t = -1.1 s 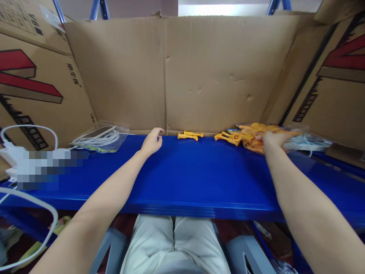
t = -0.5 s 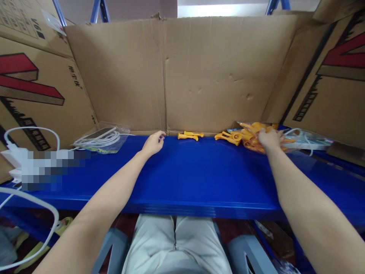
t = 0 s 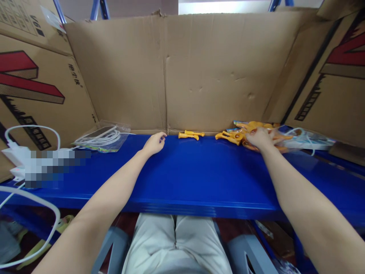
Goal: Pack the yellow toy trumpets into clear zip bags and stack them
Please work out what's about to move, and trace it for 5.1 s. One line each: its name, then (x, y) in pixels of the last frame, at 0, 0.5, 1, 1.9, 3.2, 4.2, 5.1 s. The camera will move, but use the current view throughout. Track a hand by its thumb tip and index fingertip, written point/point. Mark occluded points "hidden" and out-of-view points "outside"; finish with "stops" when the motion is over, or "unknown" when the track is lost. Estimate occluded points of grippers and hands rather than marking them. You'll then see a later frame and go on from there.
clear zip bag: (109, 137) (109, 137) (109, 137) (155, 142) (159, 141) (174, 144) (160, 142)
yellow toy trumpet: (189, 136) (189, 136) (189, 136) (188, 136) (201, 144) (212, 140) (196, 145)
left hand: (163, 140)/(167, 137) (159, 145)/(156, 139) (140, 143)/(127, 140) (163, 152)/(174, 149) (155, 150)/(163, 147) (156, 146)/(170, 148) (162, 146)/(160, 144)
right hand: (247, 133)/(254, 131) (199, 139)/(197, 132) (193, 142)/(192, 138) (198, 141)/(193, 136) (202, 141)/(199, 143) (218, 145)/(217, 143) (200, 148)/(199, 147)

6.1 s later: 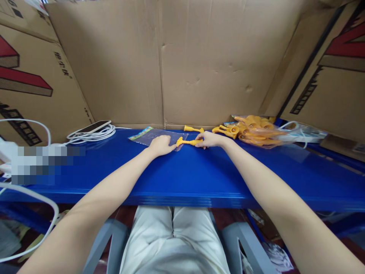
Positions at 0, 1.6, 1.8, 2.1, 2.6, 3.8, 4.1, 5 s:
clear zip bag: (159, 138) (176, 139) (179, 136) (182, 141) (186, 141) (185, 141) (184, 140) (170, 136)
yellow toy trumpet: (189, 142) (177, 140) (181, 135) (176, 140) (171, 141) (170, 141) (168, 141) (158, 139)
right hand: (195, 147)/(194, 145) (182, 143)/(185, 142) (186, 138)/(186, 137) (180, 143)/(183, 141) (179, 147)/(177, 144) (177, 146)/(175, 139) (177, 148)/(172, 137) (200, 135)/(198, 132)

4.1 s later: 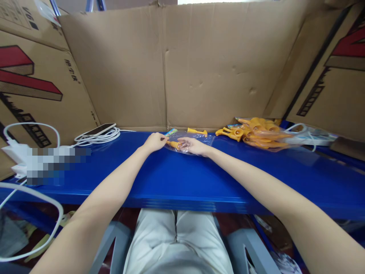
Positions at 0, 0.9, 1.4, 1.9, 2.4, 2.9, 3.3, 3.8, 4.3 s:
clear zip bag: (187, 142) (173, 139) (173, 139) (174, 139) (177, 140) (179, 142) (185, 145) (183, 143) (180, 140)
yellow toy trumpet: (171, 143) (161, 141) (162, 141) (162, 141) (164, 142) (167, 144) (174, 148) (175, 147) (171, 145)
yellow toy trumpet: (197, 132) (196, 132) (197, 132) (207, 140) (210, 138) (215, 137) (201, 143) (178, 140) (172, 138)
left hand: (167, 140)/(168, 141) (155, 141)/(155, 140) (158, 141)/(157, 142) (158, 142)/(157, 142) (158, 140)/(160, 141) (163, 140)/(161, 135) (170, 143)/(170, 138) (171, 142)/(173, 136) (165, 141)/(165, 136)
right hand: (181, 150)/(175, 140) (203, 138)/(201, 134) (203, 139)/(198, 131) (202, 135)/(204, 139) (214, 143)/(212, 141) (220, 142)/(221, 141) (206, 147)/(206, 148) (185, 143)/(184, 138) (214, 123)/(215, 121)

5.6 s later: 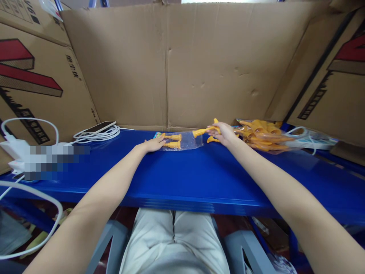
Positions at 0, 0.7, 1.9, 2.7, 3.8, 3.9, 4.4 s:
yellow toy trumpet: (171, 145) hidden (168, 151) (171, 150) (171, 153) (171, 153) (165, 148)
yellow toy trumpet: (205, 130) (193, 142) (182, 143) (180, 144) (181, 143) (180, 143) (174, 140)
right hand: (213, 125)/(211, 121) (198, 145)/(198, 146) (190, 144)/(188, 143) (182, 150)/(179, 143) (182, 154)/(175, 150) (183, 153)/(175, 149) (212, 141)/(211, 136)

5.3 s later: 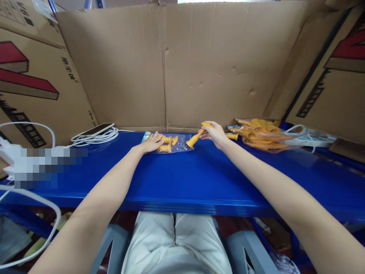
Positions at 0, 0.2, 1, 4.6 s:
clear zip bag: (170, 142) (172, 143) (174, 144) (178, 143)
yellow toy trumpet: (197, 135) (188, 139) (186, 141) hidden
yellow toy trumpet: (230, 135) (230, 135) (230, 135) (194, 143)
left hand: (165, 140)/(162, 135) (168, 141)/(165, 136) (166, 134)/(165, 134) (168, 129)/(176, 137)
right hand: (201, 127)/(203, 122) (196, 132)/(196, 129) (196, 139)/(191, 137) (200, 146)/(198, 144)

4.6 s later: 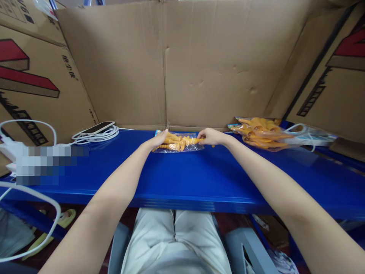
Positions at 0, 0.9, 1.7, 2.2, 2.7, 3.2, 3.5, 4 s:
yellow toy trumpet: (194, 141) (186, 143) hidden hidden hidden hidden hidden hidden
left hand: (168, 127)/(176, 135) (175, 129)/(173, 128) (178, 134)/(179, 134) (171, 133)/(169, 128) (168, 127)/(173, 134) (166, 129)/(171, 132) (168, 132)/(168, 130) (169, 138)/(171, 139)
right hand: (200, 144)/(198, 143) (192, 143)/(188, 138) (186, 144)/(186, 145) (184, 142)/(182, 138) (186, 139)/(187, 135) (183, 139)/(184, 136) (189, 132)/(188, 134) (197, 137)/(198, 139)

